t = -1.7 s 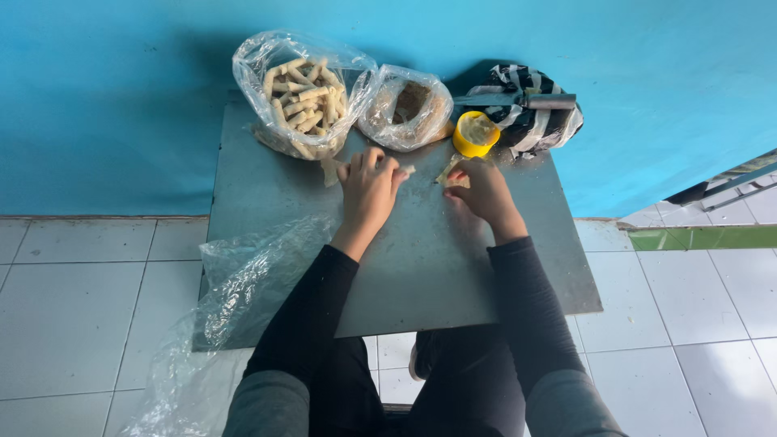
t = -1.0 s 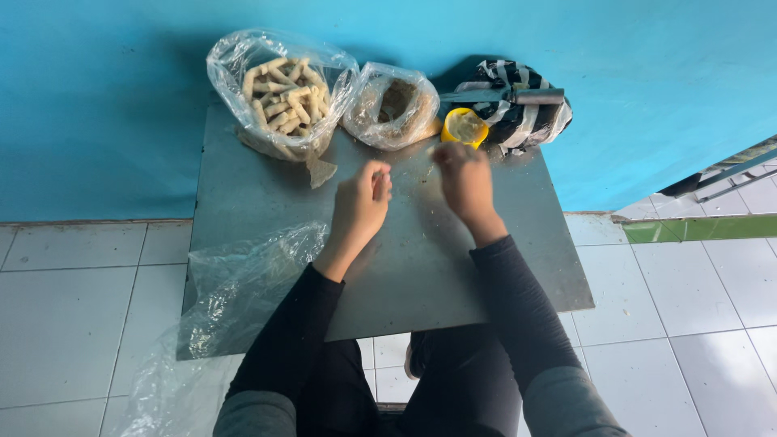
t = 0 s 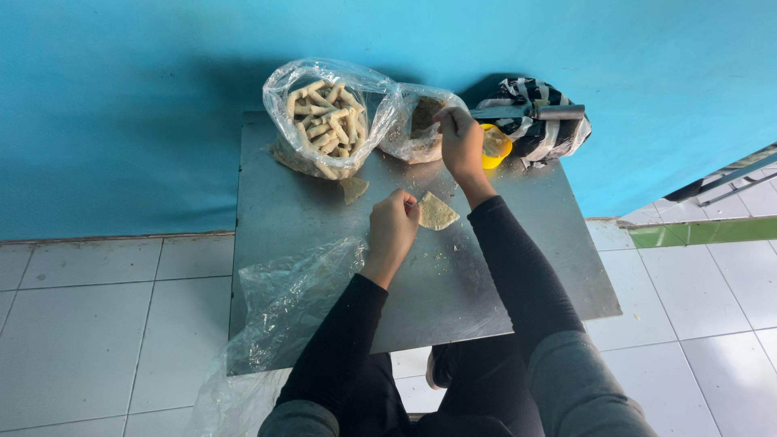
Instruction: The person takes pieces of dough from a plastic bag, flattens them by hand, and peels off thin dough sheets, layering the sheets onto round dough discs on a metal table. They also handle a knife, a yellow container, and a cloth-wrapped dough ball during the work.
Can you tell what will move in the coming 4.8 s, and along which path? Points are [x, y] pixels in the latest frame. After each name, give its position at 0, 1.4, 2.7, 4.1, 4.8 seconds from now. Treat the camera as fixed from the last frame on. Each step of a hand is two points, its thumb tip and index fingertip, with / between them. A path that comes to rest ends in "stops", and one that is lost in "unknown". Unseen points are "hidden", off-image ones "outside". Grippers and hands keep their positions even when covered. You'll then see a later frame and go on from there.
thin dough wrapper: [437, 212] [434, 212] [430, 212] [423, 208] [420, 199]
left hand: [418, 207]/[413, 203] [411, 199]/[410, 197] [418, 225]/[418, 222] [418, 210]/[415, 208] [419, 196]/[410, 196]
right hand: [445, 116]/[438, 117] [464, 244]/[459, 234] [449, 216]/[452, 212] [428, 214]/[431, 209] [426, 199]/[433, 191]

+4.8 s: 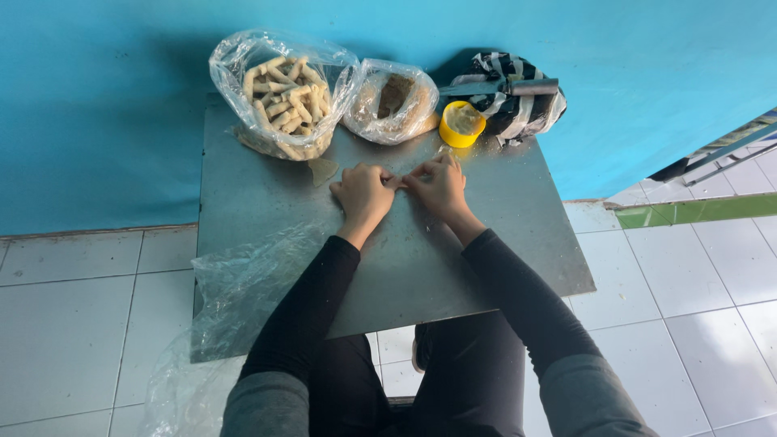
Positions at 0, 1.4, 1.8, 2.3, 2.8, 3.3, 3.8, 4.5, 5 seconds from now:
clear bag of dough rolls: [285, 96] [293, 99] [316, 91] [227, 38] [218, 44] [207, 52] [230, 72] [291, 211] [266, 197]
empty clear plastic bag: [231, 306] [231, 306] [288, 275] [282, 244] [278, 112] [422, 214] [430, 220] [430, 220] [457, 238]
left hand: [397, 179]/[389, 179] [338, 168]/[246, 89] [276, 55]/[276, 44] outside unknown
right hand: [406, 182]/[413, 174] [313, 68]/[315, 30] [286, 335]/[274, 297] [244, 303]/[227, 264] [262, 109]/[269, 90] [403, 174]/[382, 166] [284, 227]/[273, 212] [280, 156]/[280, 148] [422, 290]/[389, 250]

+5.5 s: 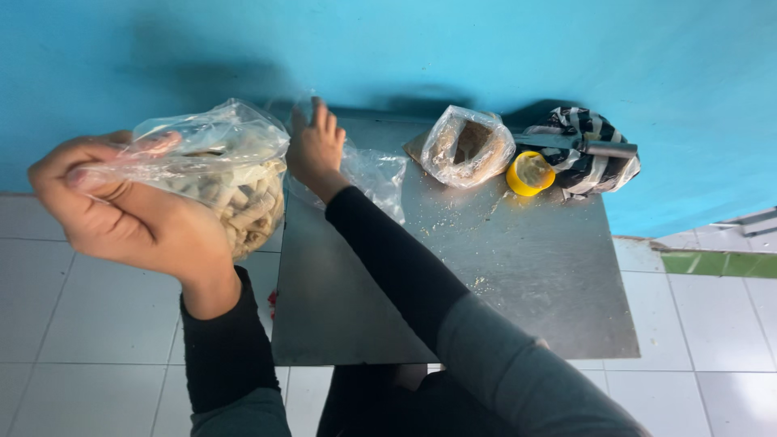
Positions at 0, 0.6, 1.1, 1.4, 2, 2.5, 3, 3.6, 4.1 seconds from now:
clear bag of dough rolls: [231, 180] [331, 109] [369, 120] [364, 114] [354, 141] [355, 147] [355, 147] [354, 146] [364, 143]
empty clear plastic bag: [362, 176] [473, 248] [559, 286] [673, 292] [570, 283] [529, 290] [386, 249] [394, 244] [394, 244]
left hand: [82, 163]/[119, 148] [238, 25]/[258, 19] [315, 45]/[331, 46] [309, 35]/[322, 39] [315, 110]/[313, 86] [466, 327]/[427, 239] [321, 256]/[296, 224] [355, 189]/[315, 157] [333, 140]/[343, 143]
right hand: [302, 150]/[297, 115] [419, 232]/[415, 196] [498, 248]/[509, 225] [695, 266]/[701, 250] [520, 238]/[534, 219] [509, 285]/[526, 267] [445, 236]/[441, 228] [375, 140]/[372, 138] [401, 109]/[399, 107]

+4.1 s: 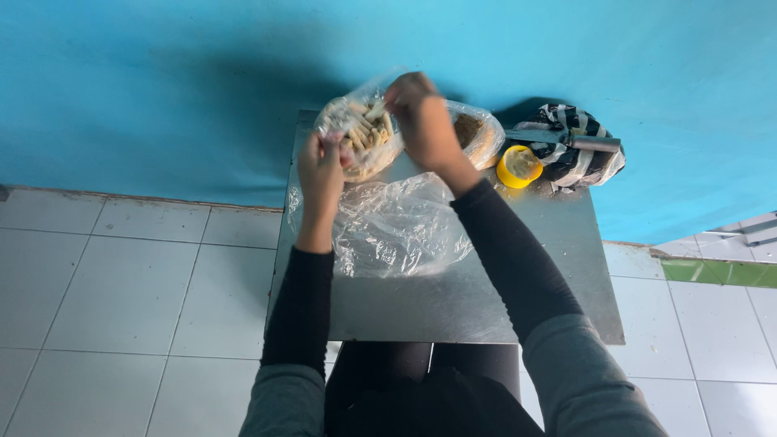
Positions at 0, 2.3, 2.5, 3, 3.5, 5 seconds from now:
clear bag of dough rolls: [361, 136] [403, 79] [360, 74] [361, 109] [362, 124] [358, 109]
empty clear plastic bag: [388, 227] [388, 227] [388, 227] [388, 227] [388, 227] [366, 263]
left hand: [332, 134]/[341, 137] outside outside [370, 48]/[355, 49] [356, 91]/[349, 87] [377, 310]/[378, 323]
right hand: [396, 104]/[394, 101] [497, 179]/[457, 205] [519, 196]/[481, 214] [511, 219]/[480, 232] [515, 235]/[486, 246] [518, 185]/[517, 180]

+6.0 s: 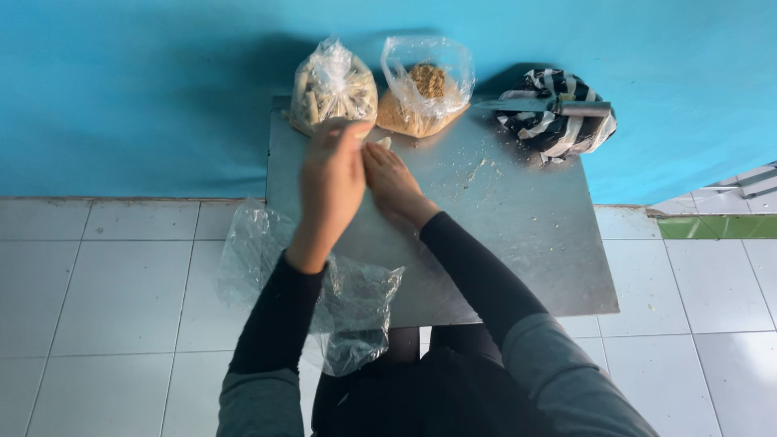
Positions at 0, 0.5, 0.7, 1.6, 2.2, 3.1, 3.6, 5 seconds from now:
clear bag of brown filling: [424, 87] [424, 87] [424, 87] [437, 79] [435, 76] [424, 90] stops
knife with gray handle: [549, 106] [549, 106] [549, 106] [549, 106] [549, 106] [549, 106] [549, 106] [547, 178]
empty clear plastic bag: [325, 297] [325, 297] [323, 294] [393, 217] [466, 148] [466, 178] [526, 254] [305, 270]
folded dough sheet scrap: [384, 143] [384, 143] hidden hidden hidden hidden [350, 256] [428, 165]
left hand: [358, 144]/[368, 122] [402, 118]/[413, 88] [403, 147]/[407, 135] [406, 64]/[411, 58] [401, 41]/[404, 37] [424, 167]/[416, 137] [365, 239]/[350, 220] [439, 157]/[431, 138]
right hand: [367, 174]/[362, 150] [360, 231]/[357, 204] [315, 354]/[296, 311] [374, 257]/[358, 216] [435, 150]/[465, 125] [481, 175]/[467, 162] [575, 255]/[567, 230] [544, 195]/[548, 191]

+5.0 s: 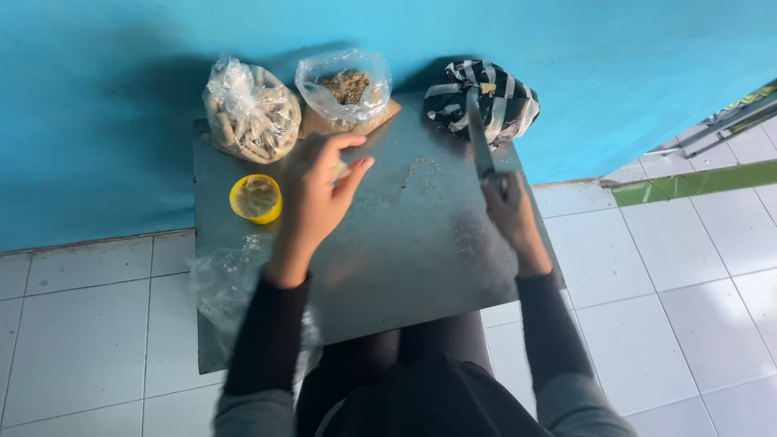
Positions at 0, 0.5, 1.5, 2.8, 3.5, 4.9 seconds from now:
knife with gray handle: [486, 165] [461, 223] [453, 203] [450, 206] [442, 196] [438, 192]
left hand: [363, 160]/[351, 142] [341, 168]/[336, 164] [352, 168]/[347, 163] [344, 157]/[339, 153] [344, 156]/[340, 153] [339, 152]/[334, 149]
right hand: [488, 183]/[492, 178] [470, 239]/[474, 212] [460, 221]/[462, 197] [472, 219]/[459, 197] [460, 208]/[451, 185] [457, 208]/[447, 183]

